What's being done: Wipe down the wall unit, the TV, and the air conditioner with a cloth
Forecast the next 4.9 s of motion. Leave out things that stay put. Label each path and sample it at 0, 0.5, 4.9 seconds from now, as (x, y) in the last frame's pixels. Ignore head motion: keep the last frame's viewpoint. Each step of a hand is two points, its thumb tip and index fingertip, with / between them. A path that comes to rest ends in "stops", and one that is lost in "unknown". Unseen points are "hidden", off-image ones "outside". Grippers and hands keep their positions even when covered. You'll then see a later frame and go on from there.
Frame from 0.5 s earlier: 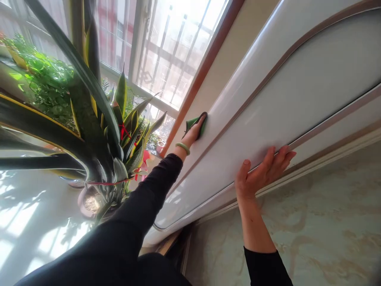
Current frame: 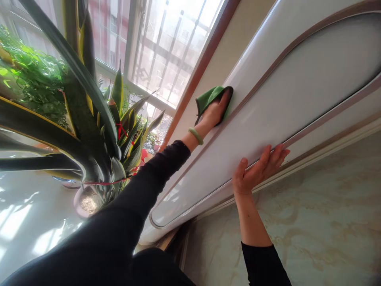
green and black cleaning cloth: (214, 103) (225, 100) hidden
left hand: (231, 89)/(226, 100) (239, 97)/(228, 103) unknown

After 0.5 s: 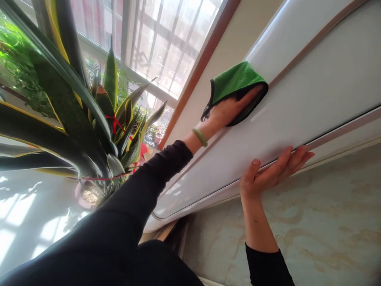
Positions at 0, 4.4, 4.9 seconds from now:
green and black cleaning cloth: (237, 90) hidden (178, 156)

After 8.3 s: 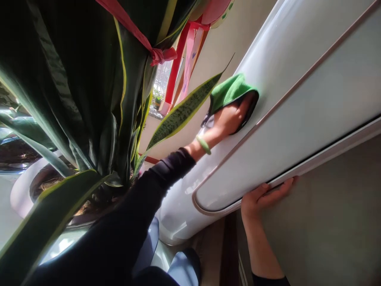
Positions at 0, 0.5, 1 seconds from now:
green and black cleaning cloth: (232, 99) (211, 137) (196, 163)

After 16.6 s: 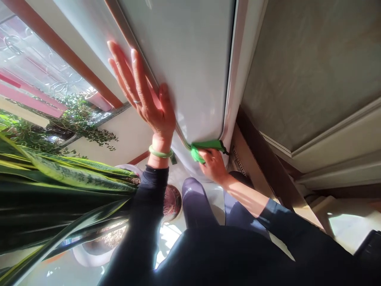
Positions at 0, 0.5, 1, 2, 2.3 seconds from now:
green and black cleaning cloth: (207, 149) (203, 151) (211, 147) (202, 120) (192, 85)
left hand: (162, 86)/(143, 66) (161, 86)/(130, 60) unknown
right hand: (200, 159)/(194, 152) (199, 156)/(192, 149) (209, 155)/(199, 149) (184, 128)/(172, 120) (174, 101)/(167, 98)

